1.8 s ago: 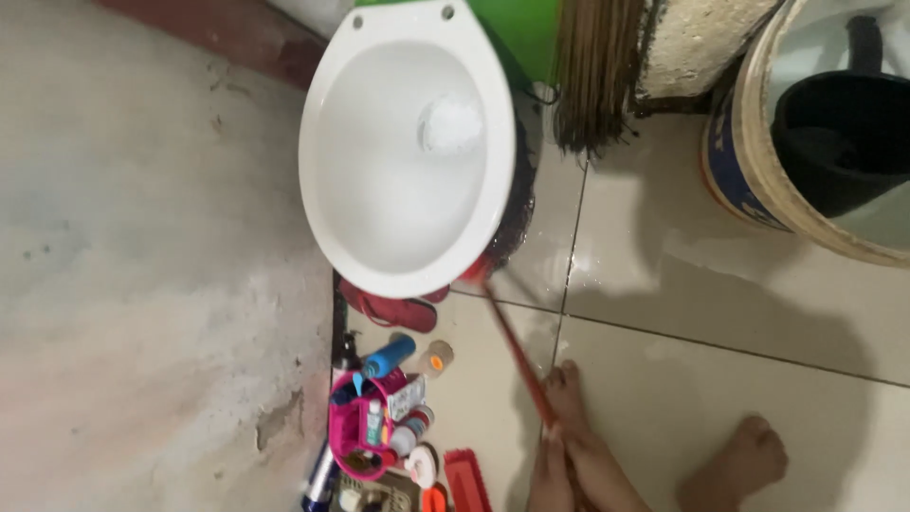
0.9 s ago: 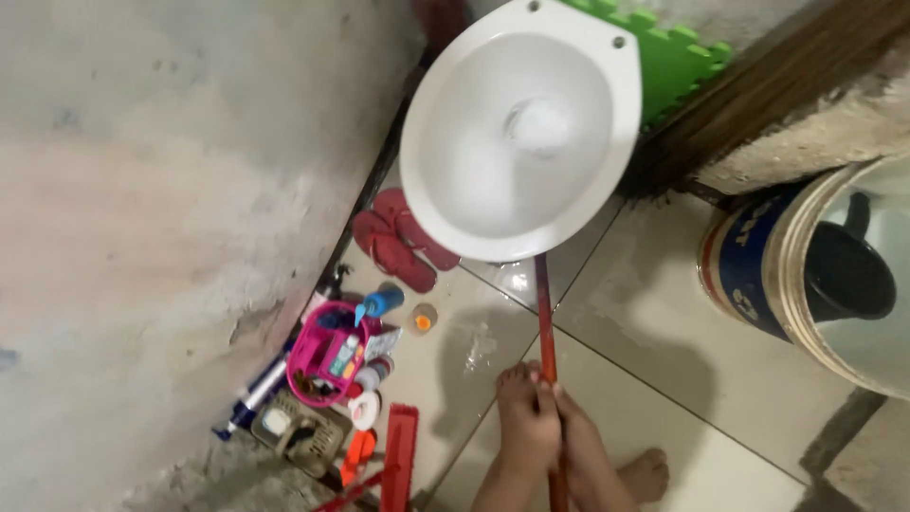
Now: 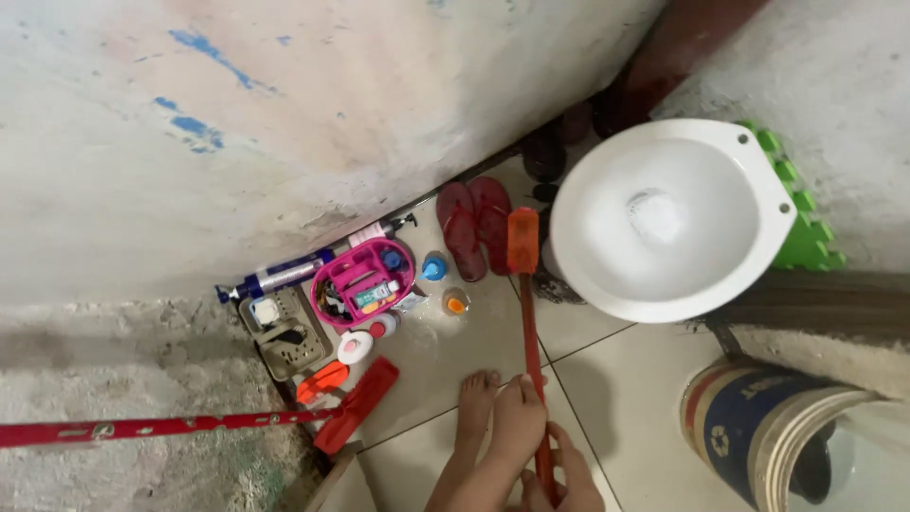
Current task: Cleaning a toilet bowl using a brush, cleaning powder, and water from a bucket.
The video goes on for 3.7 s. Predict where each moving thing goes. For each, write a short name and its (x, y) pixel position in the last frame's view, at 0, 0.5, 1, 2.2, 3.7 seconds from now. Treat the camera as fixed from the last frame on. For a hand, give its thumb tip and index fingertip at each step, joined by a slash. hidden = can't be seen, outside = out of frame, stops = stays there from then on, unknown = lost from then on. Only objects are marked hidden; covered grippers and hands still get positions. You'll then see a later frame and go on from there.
red long-handled toilet brush: (533, 363) (537, 345) (521, 307) (548, 396) (609, 438)
left hand: (529, 377)/(539, 385) (523, 337)/(542, 342) (523, 313)/(524, 304) (555, 393)/(550, 398) (610, 444)/(611, 444)
right hand: (530, 466)/(554, 424) (540, 468)/(516, 465) (496, 412)/(479, 401) unknown

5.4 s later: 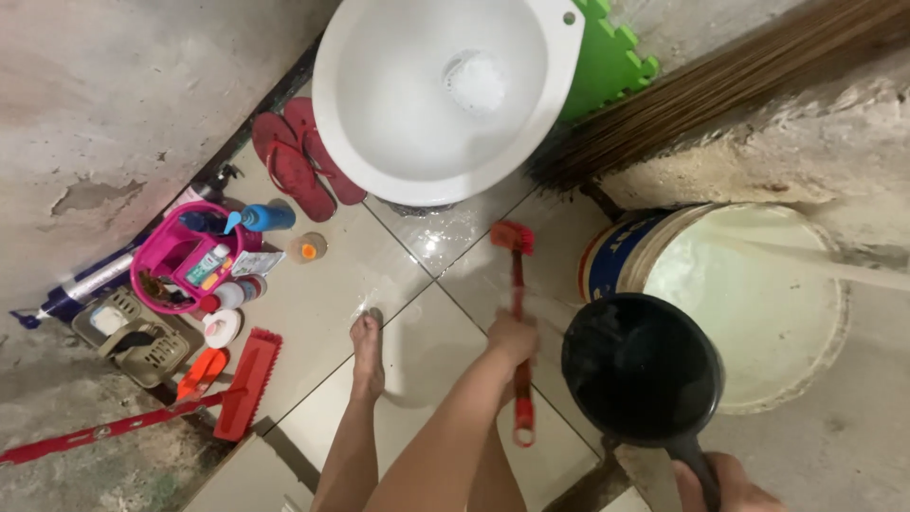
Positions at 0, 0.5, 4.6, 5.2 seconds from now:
red long-handled toilet brush: (519, 331) (485, 365) outside outside
black water dipper: (646, 375) (666, 330) (590, 127) (712, 301)
left hand: (537, 318)/(523, 314) (481, 349)/(501, 369) outside (580, 105)/(594, 100)
right hand: (684, 461)/(710, 461) (695, 414)/(724, 420) (571, 226)/(560, 242) (692, 399)/(677, 415)

